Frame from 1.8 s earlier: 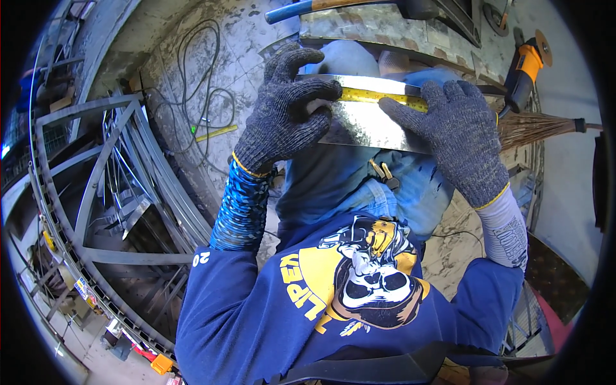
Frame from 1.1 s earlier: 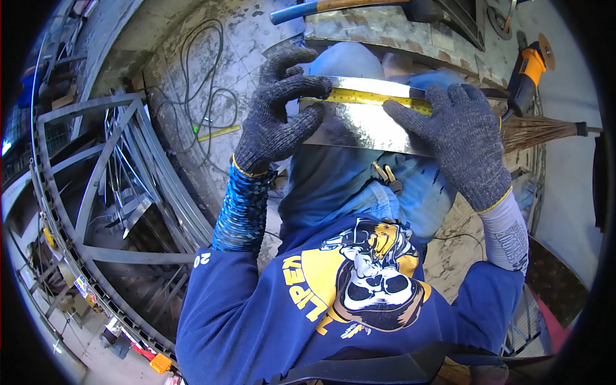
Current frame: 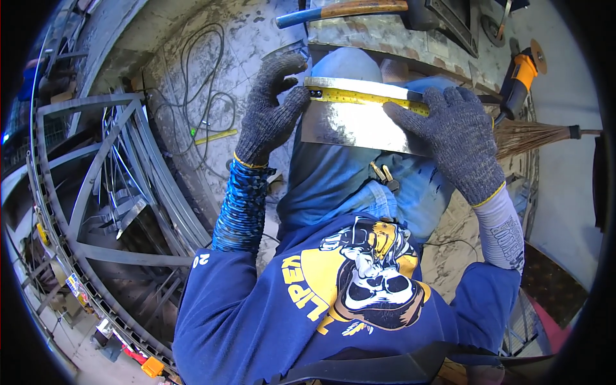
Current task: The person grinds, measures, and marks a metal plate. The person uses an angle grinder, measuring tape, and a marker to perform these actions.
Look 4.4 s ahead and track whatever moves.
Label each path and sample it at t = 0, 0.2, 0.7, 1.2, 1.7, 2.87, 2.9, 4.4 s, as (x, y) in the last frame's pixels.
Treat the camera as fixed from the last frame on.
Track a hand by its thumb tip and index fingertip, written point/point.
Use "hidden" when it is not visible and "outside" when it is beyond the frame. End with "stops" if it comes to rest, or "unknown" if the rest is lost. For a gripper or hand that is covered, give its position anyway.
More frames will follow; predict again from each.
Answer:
rectangular metal plate: (373, 118) (374, 118) (373, 118) (373, 118) (373, 118) (373, 118) (373, 118) (405, 114)
yellow and black tape measure: (383, 100) (384, 99) (383, 99) (383, 100) (383, 100) (383, 100) (383, 100) (468, 108)
left hand: (305, 90)/(300, 66) (304, 90)/(300, 66) (308, 104)/(303, 68) (312, 105)/(303, 71) (308, 105)/(304, 70) (306, 105)/(306, 69) (306, 105)/(305, 68) (344, 75)/(350, 43)
right hand: (418, 124)/(395, 106) (420, 123)/(395, 105) (420, 124)/(395, 105) (420, 123)/(394, 105) (422, 123)/(395, 105) (421, 121)/(394, 105) (421, 121)/(394, 105) (451, 121)/(480, 97)

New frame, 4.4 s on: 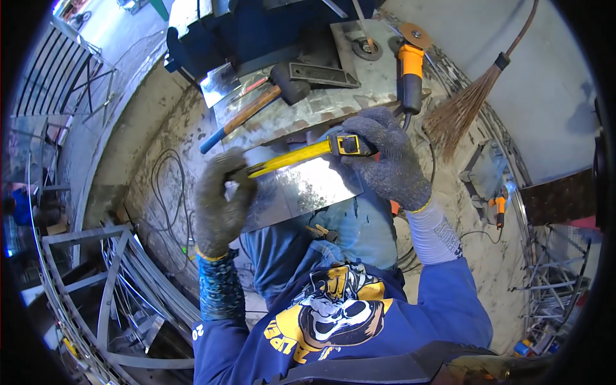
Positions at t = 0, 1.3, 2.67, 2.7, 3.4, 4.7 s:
rectangular metal plate: (296, 183) (296, 172) (240, 6) (240, 6) (244, 11) outside
yellow and black tape measure: (345, 145) (379, 61) stops
orange angle grinder: (411, 67) (411, 67) (409, 61) (410, 63) (410, 56) (457, 90)
left hand: (245, 177)/(238, 153) (269, 218)/(253, 171) (204, 39)/(206, 9) (205, 38)/(207, 7) (192, 51)/(204, 10) (442, 184)/(416, 166)
right hand: (341, 163)/(349, 129) (370, 147)/(371, 120) (389, 83)/(391, 78) (388, 93)/(391, 87) (374, 111)/(375, 107) (447, 82)/(456, 89)

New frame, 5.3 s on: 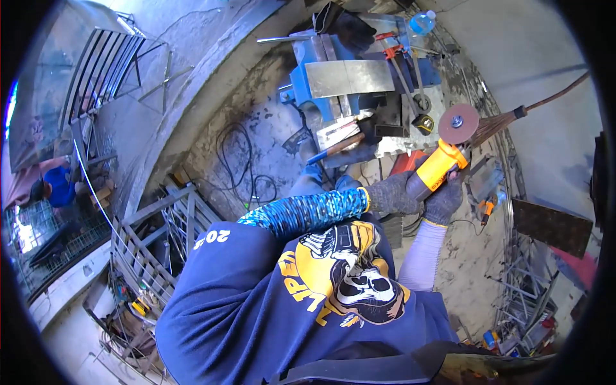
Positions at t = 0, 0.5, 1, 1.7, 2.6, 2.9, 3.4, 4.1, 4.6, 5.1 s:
rectangular metal plate: (349, 77) (349, 77) (349, 77) (358, 79) (363, 81) stops
orange angle grinder: (440, 164) (460, 165) (438, 158) (402, 146) (397, 144) (396, 141) (393, 141) stops
left hand: (418, 213)/(415, 186) (442, 210)/(439, 180) (408, 197)/(401, 170) (341, 109)/(340, 82) (346, 106)/(344, 85) stops
right hand: (456, 175)/(446, 152) (478, 172)/(465, 151) (434, 155)/(440, 141) (389, 152)/(408, 122) (383, 153)/(402, 120) (383, 150)/(401, 117) (379, 150)/(398, 116) stops

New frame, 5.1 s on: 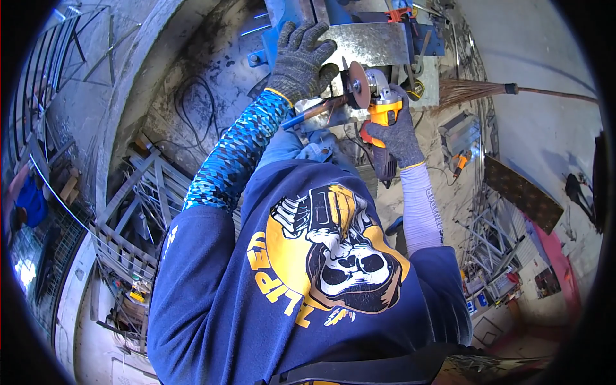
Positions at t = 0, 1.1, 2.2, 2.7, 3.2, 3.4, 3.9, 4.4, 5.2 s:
orange angle grinder: (383, 117) (384, 114) (384, 111) (383, 110) (383, 108) (384, 108) (384, 106) (384, 104) (384, 100)
right hand: (365, 127)/(388, 87) (367, 124)/(388, 84) (363, 120)/(389, 80) (363, 120)/(389, 80) (364, 118)/(389, 79) (364, 118)/(389, 79) (364, 115)/(390, 76) (364, 115)/(388, 75) (364, 110)/(389, 70)

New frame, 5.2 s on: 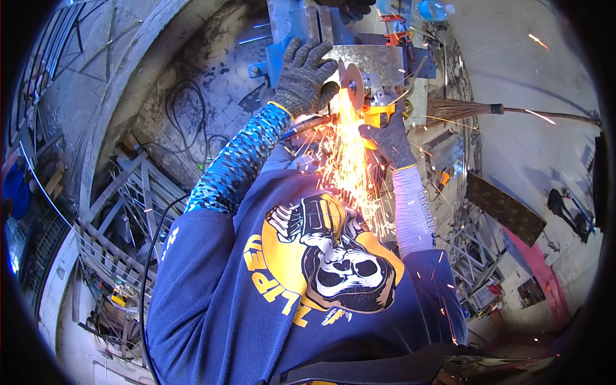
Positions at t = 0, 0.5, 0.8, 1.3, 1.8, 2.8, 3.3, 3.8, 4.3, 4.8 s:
rectangular metal plate: (354, 62) (341, 67) (353, 83) (369, 70) (366, 67) (361, 71) (361, 71) (361, 71) (361, 71) hidden
orange angle grinder: (376, 119) (380, 118) (396, 129) (388, 139) (386, 131) (383, 122) (384, 119) stops
left hand: (334, 87)/(335, 63) (334, 83)/(337, 63) (337, 87)/(340, 65) stops
right hand: (357, 128)/(383, 92) (363, 123)/(386, 90) (381, 131)/(404, 102) (372, 143)/(400, 108) (370, 138)/(396, 102) (365, 127)/(394, 93) (366, 126)/(392, 91) stops

